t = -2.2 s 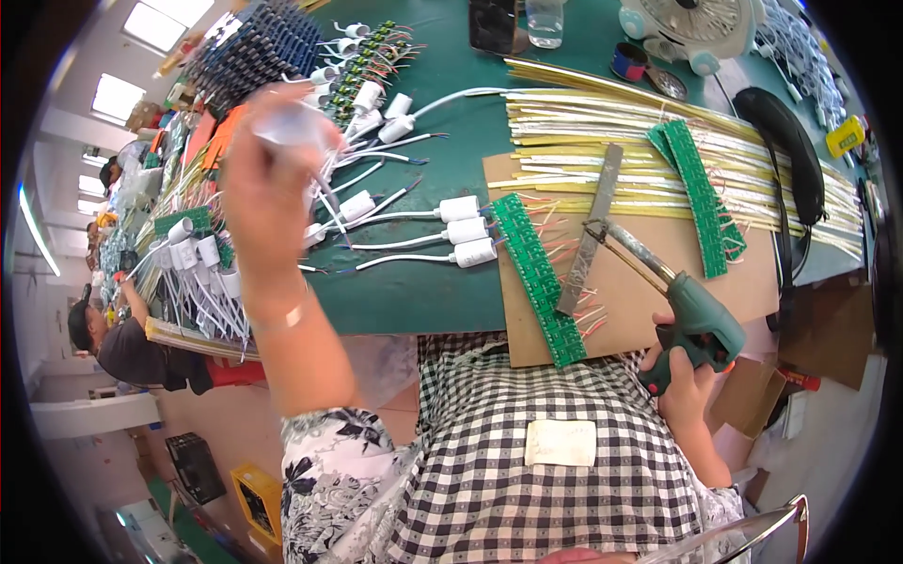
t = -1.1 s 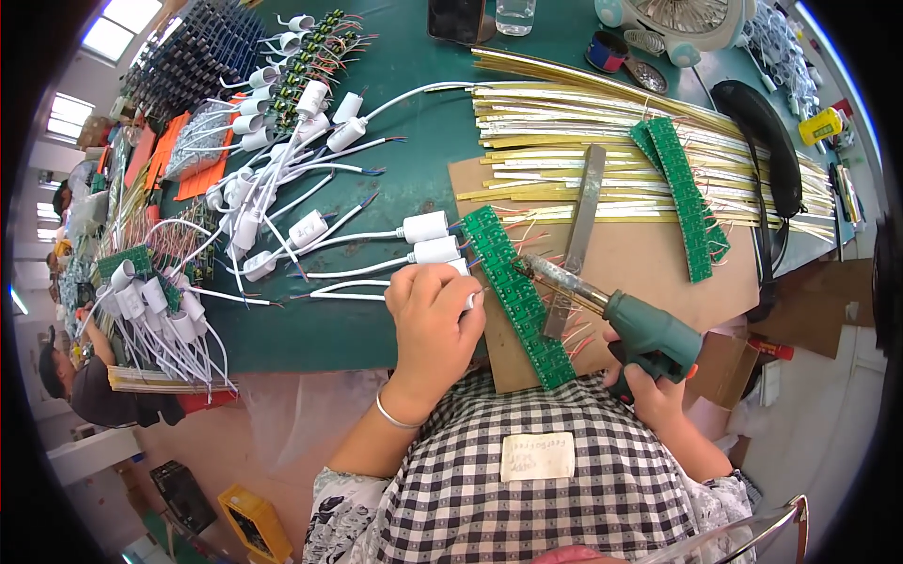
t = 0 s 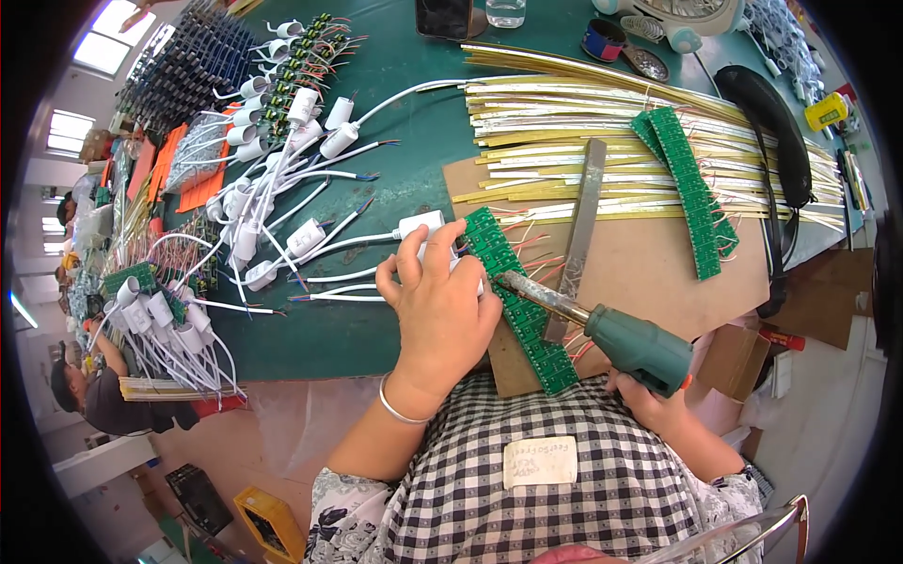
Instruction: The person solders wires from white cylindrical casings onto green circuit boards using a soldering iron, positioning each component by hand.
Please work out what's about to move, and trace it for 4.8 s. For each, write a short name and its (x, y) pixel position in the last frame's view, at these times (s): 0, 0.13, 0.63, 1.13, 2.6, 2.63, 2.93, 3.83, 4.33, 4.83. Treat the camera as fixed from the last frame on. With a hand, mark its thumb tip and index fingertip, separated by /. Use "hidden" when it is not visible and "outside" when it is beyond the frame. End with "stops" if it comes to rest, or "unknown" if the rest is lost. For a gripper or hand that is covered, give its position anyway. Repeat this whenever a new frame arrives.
green soldering gun: (629, 343) (628, 342) (631, 350) (628, 344) (641, 332) (641, 332) (654, 322) (625, 340) (678, 319) (635, 335)
right hand: (620, 375)/(610, 350) (619, 375)/(609, 351) (609, 385)/(608, 360) (608, 382)/(609, 357) (620, 369)/(619, 331) (621, 369)/(619, 331) (635, 364)/(628, 323) (609, 377)/(609, 352) (650, 355)/(647, 308) (616, 370)/(612, 349)

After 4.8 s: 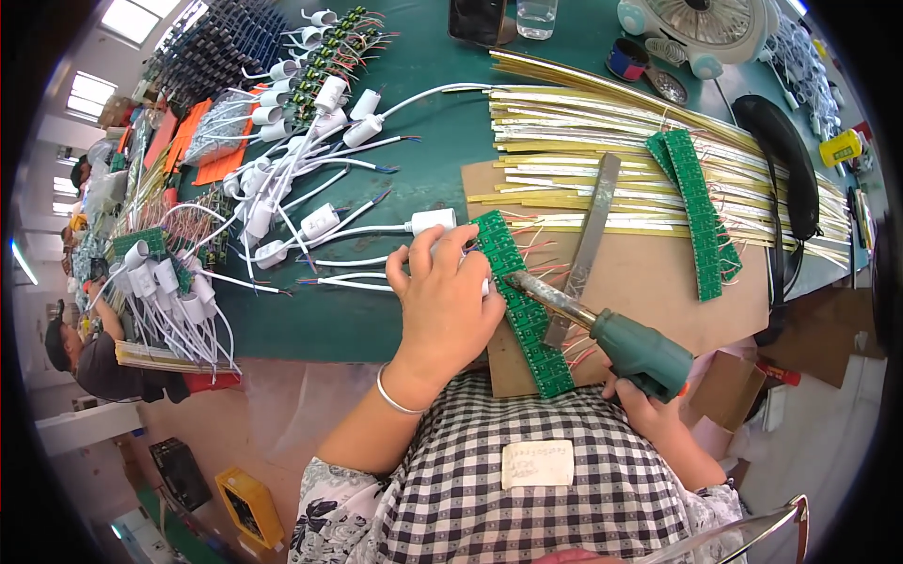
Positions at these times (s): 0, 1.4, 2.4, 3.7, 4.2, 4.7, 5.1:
green soldering gun: (635, 350) (681, 278) (689, 270) (689, 228) (683, 227) (700, 253) (698, 257)
white cylindrical casing with cable: (484, 286) (480, 289) (473, 295) (487, 249) stops
white cylindrical casing with cable: (319, 221) (319, 221) (319, 221) (319, 221) (319, 221) (319, 221) (330, 207)
left hand: (484, 291)/(479, 277) (481, 292)/(477, 277) (448, 303)/(467, 281) unknown
right hand: (613, 382)/(611, 362) (669, 321)/(658, 276) (681, 315)/(665, 272) (701, 296)/(675, 259) (693, 290)/(678, 251) stops

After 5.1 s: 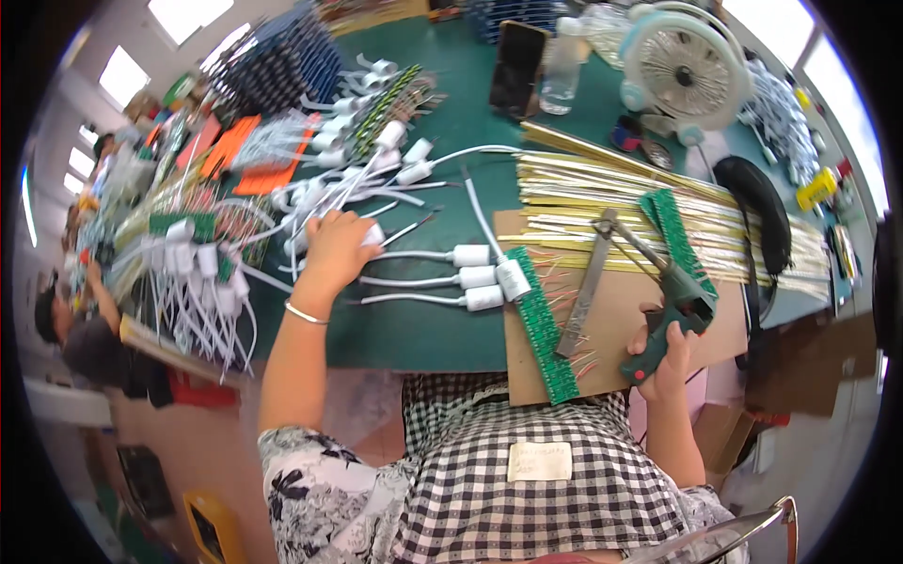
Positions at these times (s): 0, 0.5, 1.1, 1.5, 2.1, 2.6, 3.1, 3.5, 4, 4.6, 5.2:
green soldering gun: (683, 293) (681, 314) (603, 342) (594, 336) (651, 354) (638, 400) (624, 406) (632, 419) (624, 412) (616, 403) (635, 402)
white cylindrical casing with cable: (370, 234) (527, 323) (541, 390) (531, 384) (485, 336) (498, 328) (500, 327) (503, 327) (507, 327) (498, 326) (500, 324)
left hand: (376, 249)/(371, 221) (524, 334)/(534, 294) (557, 391)/(555, 385) (549, 388)/(549, 377) (494, 333)/(493, 330) (504, 328)/(502, 327) (505, 329)/(504, 328) unknown
right hand: (675, 322)/(667, 296) (651, 350)/(643, 336) (566, 388)/(570, 368) (563, 382)/(565, 365) (614, 394)/(606, 373) (614, 419)/(613, 396) (597, 427)/(596, 406) (620, 452)/(622, 429) (625, 440)/(625, 414) (594, 430)/(601, 399) (605, 416)/(606, 395)

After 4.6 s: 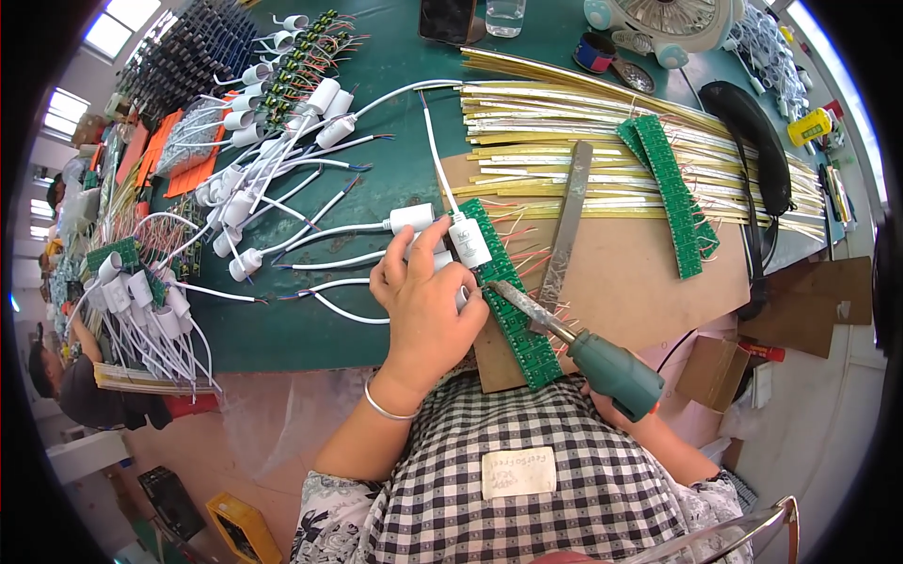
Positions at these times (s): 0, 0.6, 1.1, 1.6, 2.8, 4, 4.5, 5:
green soldering gun: (610, 367) (631, 368) (654, 344) (664, 327) (697, 244) (643, 275) (622, 261) (625, 297)
white cylindrical casing with cable: (246, 264) (246, 264) (246, 264) (246, 264) (383, 225) hidden (539, 336) (516, 342)
left hand: (468, 297)/(465, 297) (469, 296)/(466, 295) (481, 292)/(473, 290) (428, 277)/(415, 264) (411, 239)/(372, 192) (562, 354)/(554, 337) (549, 356)/(543, 333) (535, 354)/(531, 335)
right hand: (588, 398)/(592, 363) (598, 386)/(597, 361) (619, 376)/(619, 333) (632, 359)/(635, 317) (670, 291)/(648, 290) (581, 320)/(582, 300) (570, 303)/(572, 272) (554, 346)/(551, 321)

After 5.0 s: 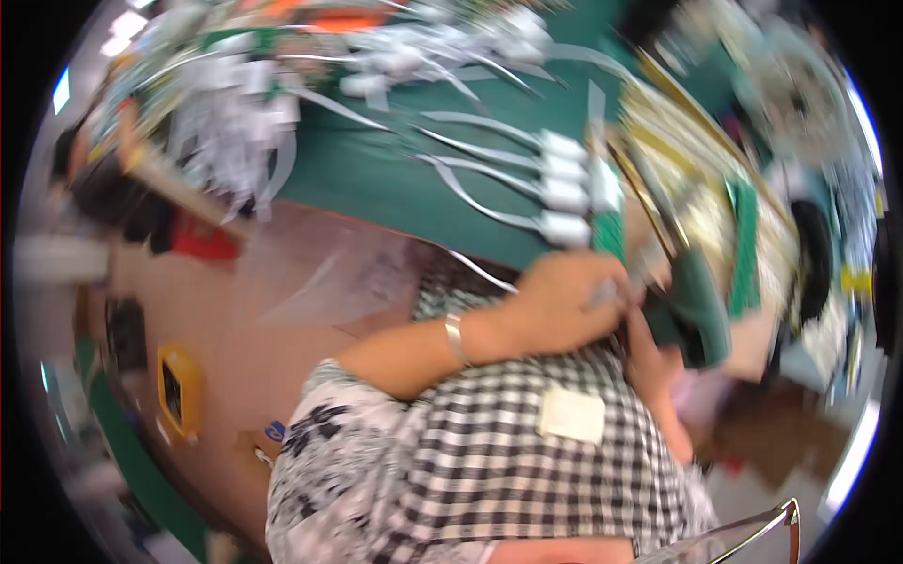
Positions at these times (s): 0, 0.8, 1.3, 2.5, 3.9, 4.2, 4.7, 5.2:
green soldering gun: (694, 299) (669, 288) (666, 285) (666, 279) (685, 283) (699, 291) (718, 270) (725, 293)
white cylindrical casing with cable: (563, 228) (563, 228) (563, 228) (563, 228) (556, 231) (578, 201) (575, 220) (587, 227)
white cylindrical casing with cable: (602, 293) (584, 298) (585, 295) (580, 302) (517, 241) (565, 159) (534, 186) (569, 176)
left hand: (617, 309)/(617, 293) (596, 310)/(594, 300) (600, 308)/(599, 297) (591, 309)/(591, 298) (520, 234)/(524, 225) (566, 168)/(566, 161) (552, 199)/(550, 191) (575, 185)/(577, 169)
right hand: (622, 317)/(629, 293) (610, 310)/(616, 296) (609, 309)/(612, 299) (608, 312)/(614, 297) (622, 314)/(644, 275) (628, 319)/(650, 282) (670, 307)/(684, 260) (675, 328)/(689, 281)

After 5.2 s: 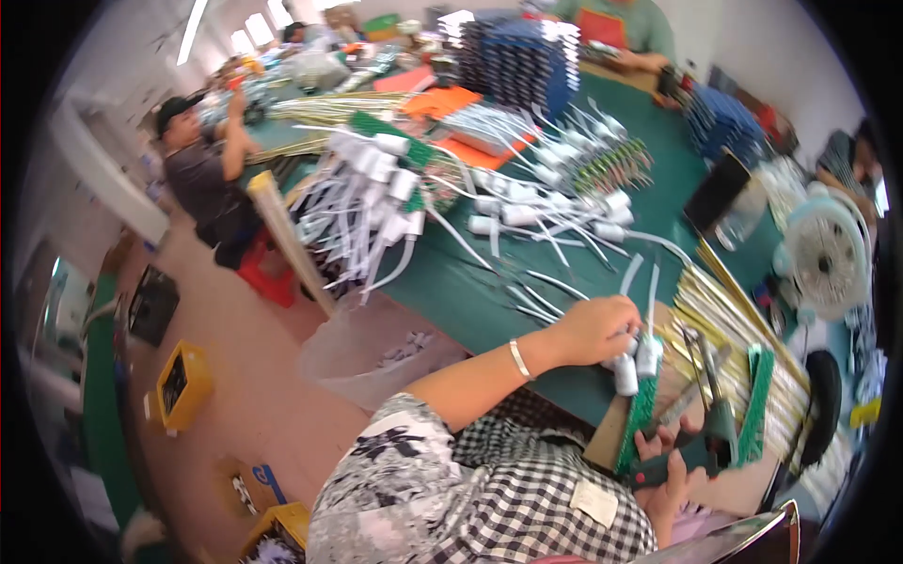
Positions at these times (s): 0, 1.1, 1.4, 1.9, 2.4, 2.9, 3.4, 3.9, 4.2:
green soldering gun: (720, 430) (712, 469) (712, 456) (669, 505) (645, 528) (638, 519) (630, 513) (639, 519) (633, 520)
white cylindrical casing with cable: (619, 334) (584, 376) (599, 403) hidden hidden hidden hidden hidden hidden
left hand: (622, 342)/(626, 330) (597, 377)/(600, 371) (602, 400)/(607, 396) (608, 393)/(608, 393) (603, 402)/(613, 403) (607, 392)/(618, 392) stops
right hand: (674, 455)/(693, 423) (658, 477)/(682, 444) (661, 474)/(689, 436) (641, 499)/(655, 476) (640, 516)/(641, 491) (626, 515)/(628, 498) (610, 508)/(631, 488) (630, 510)/(630, 492) (640, 499)/(625, 492)

